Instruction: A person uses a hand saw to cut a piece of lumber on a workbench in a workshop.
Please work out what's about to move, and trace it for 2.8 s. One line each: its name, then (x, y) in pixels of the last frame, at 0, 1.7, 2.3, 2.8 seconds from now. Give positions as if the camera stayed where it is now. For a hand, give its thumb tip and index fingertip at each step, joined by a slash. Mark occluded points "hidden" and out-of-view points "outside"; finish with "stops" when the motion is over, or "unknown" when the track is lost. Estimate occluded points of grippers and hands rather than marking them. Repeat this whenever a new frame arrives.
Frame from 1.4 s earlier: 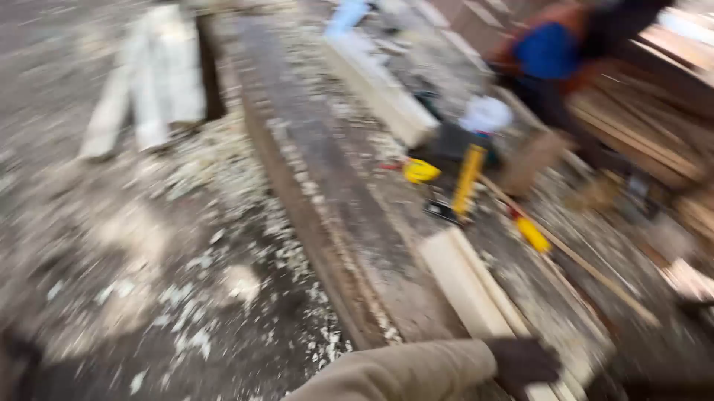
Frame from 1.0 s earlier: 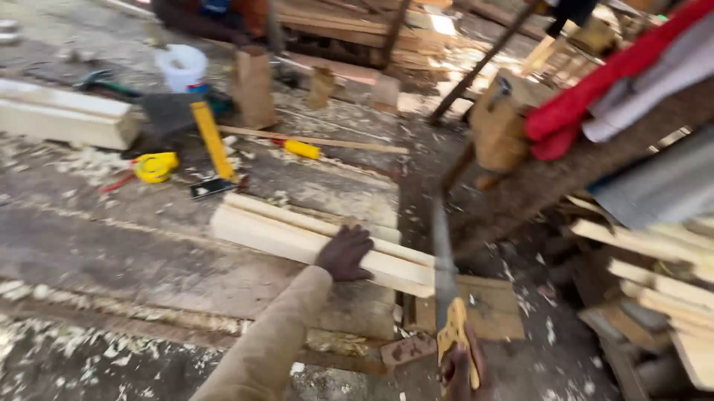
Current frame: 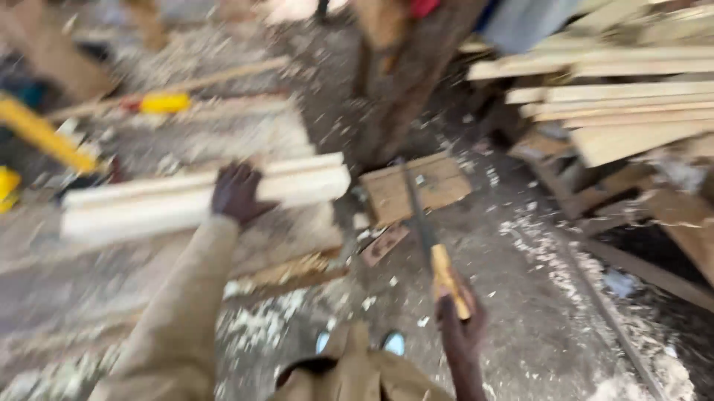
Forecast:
hand saw with yellow wooden handle: (431, 243) (368, 222) (373, 223) (382, 229)
pale grooved piece of lumber: (206, 198) (223, 200) (228, 200) hidden
left hand: (277, 203)/(258, 175) (323, 196)/(326, 150) (324, 193)/(329, 149) unknown
right hand: (446, 287)/(447, 268) (411, 277)/(401, 258) (416, 270)/(407, 248) (421, 295)/(418, 274)

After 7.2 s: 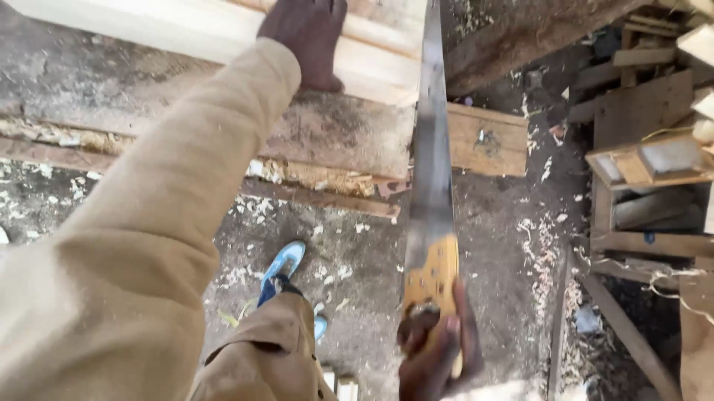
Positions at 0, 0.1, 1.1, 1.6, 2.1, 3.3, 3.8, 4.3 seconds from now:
hand saw with yellow wooden handle: (432, 195) (452, 69) (425, 171) (446, 131) (460, 169) (464, 157) (471, 159) (496, 110)
pale grooved piece of lumber: (223, 25) (226, 14) hidden hidden (262, 41) (257, 37) (272, 30) (269, 31)
right hand: (452, 321)/(453, 282) (459, 173)/(473, 146) (422, 282)/(442, 255) (440, 219)/(457, 186) (459, 271)/(468, 241) (467, 261)/(474, 233) (465, 255)/(477, 223) (499, 177)/(497, 138)

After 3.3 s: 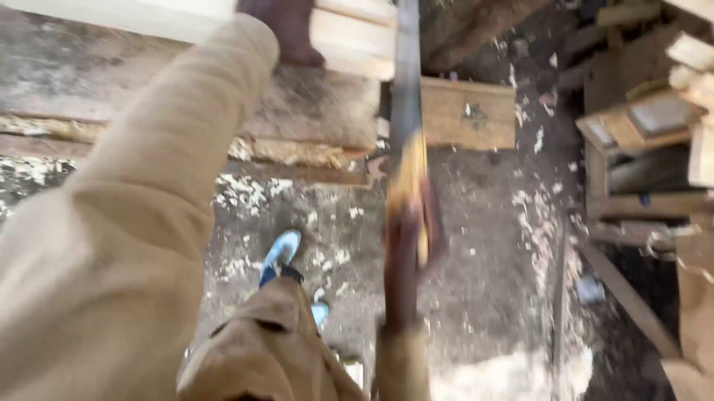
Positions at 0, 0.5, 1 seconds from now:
hand saw with yellow wooden handle: (406, 111) (417, 115) (428, 59)
pale grooved piece of lumber: (201, 13) (211, 3) (211, 4)
left hand: (323, 67)/(306, 14) (331, 67)/outside (335, 65)/(314, 6)
right hand: (415, 214)/(426, 188) (421, 212)/(429, 179) (432, 124)/(440, 91)

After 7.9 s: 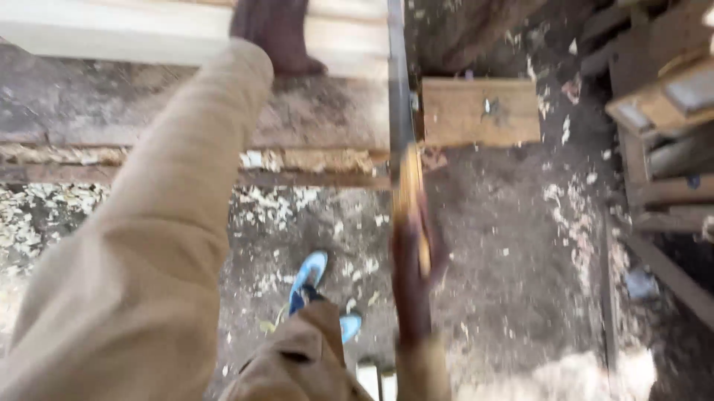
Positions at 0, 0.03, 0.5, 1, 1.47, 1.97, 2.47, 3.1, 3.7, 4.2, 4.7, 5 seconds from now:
hand saw with yellow wooden handle: (403, 120) (406, 151) (421, 4) (449, 48) (450, 28) (445, 123) (446, 203) (448, 182) (452, 190) (446, 157) (482, 108) (472, 122)
pale grooved piece of lumber: (191, 17) (191, 17) (203, 18) (222, 15) (233, 21) (226, 14) (235, 11) (239, 19) (242, 26) (246, 26) (250, 25) (252, 24)
right hand: (414, 217)/(429, 191) (414, 248)/(427, 225) (428, 68)/(435, 40) (458, 128)/(460, 104) (466, 88)/(465, 63) (456, 217)/(464, 198) (465, 325)/(465, 291) (472, 278)/(468, 256) (473, 292)/(474, 265) (453, 251)/(454, 235) (484, 189)/(485, 163) (480, 205)/(486, 178)

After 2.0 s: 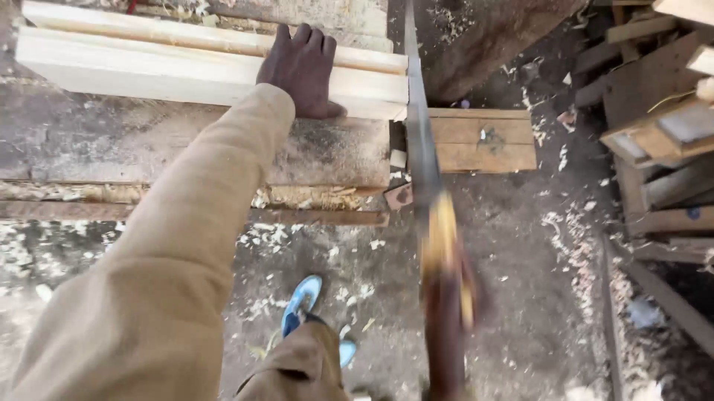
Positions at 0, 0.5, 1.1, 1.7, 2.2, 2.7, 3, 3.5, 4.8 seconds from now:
hand saw with yellow wooden handle: (426, 173) (429, 251) (430, 232) (433, 241) (427, 207) (462, 160) (451, 175) (440, 228) (441, 163)
pale grooved piece of lumber: (214, 63) (223, 61) (227, 68) (231, 74) (233, 74) (237, 74) (239, 74) (220, 96) (220, 47)
left hand: (345, 112)/(322, 46) (349, 112)/(331, 33) unknown
right hand: (438, 268)/(447, 248) (447, 386)/(449, 346) (453, 335)/(450, 310) (455, 352)/(457, 320) (435, 302)/(435, 288) (466, 241)/(466, 213) (461, 258)/(467, 230) (450, 340)/(457, 313) (471, 288)/(479, 259)

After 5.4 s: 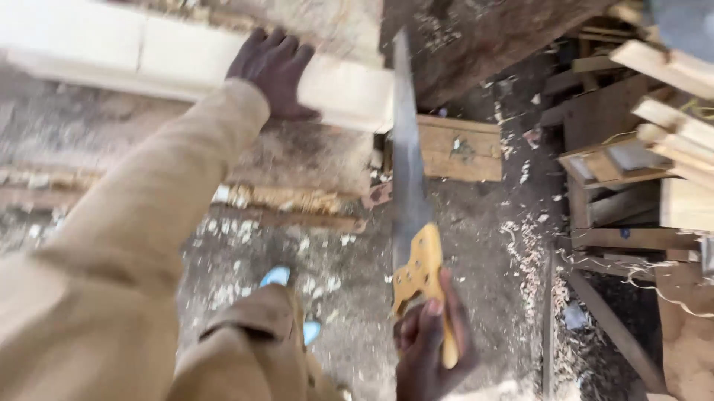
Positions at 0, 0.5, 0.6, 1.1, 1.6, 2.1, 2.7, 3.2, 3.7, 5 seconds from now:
hand saw with yellow wooden handle: (412, 203) (406, 206) (400, 201) (408, 214) (394, 195) (384, 198) (376, 196) (379, 199) (374, 208) (405, 136)
pale grooved piece of lumber: (199, 65) (187, 68) (190, 56) (163, 53) (175, 50) (184, 58) (178, 59) (176, 62) (172, 61) (194, 52)
left hand: (320, 113)/(306, 45) (313, 110)/(297, 39) (316, 114)/(300, 42) (295, 113)/(279, 33) (335, 116)/(370, 56) (338, 118)/(373, 58) (339, 116)/(373, 56) (337, 114)/(372, 54) (336, 115)/(370, 55) (311, 112)/(305, 40)
right hand: (434, 300)/(440, 269) (425, 305)/(434, 278) (415, 308)/(423, 283) (426, 342)/(428, 305) (415, 322)/(417, 285) (406, 319)/(405, 283) (396, 311)/(400, 277) (397, 297)/(402, 268) (396, 317)/(399, 286) (420, 218)/(425, 193)

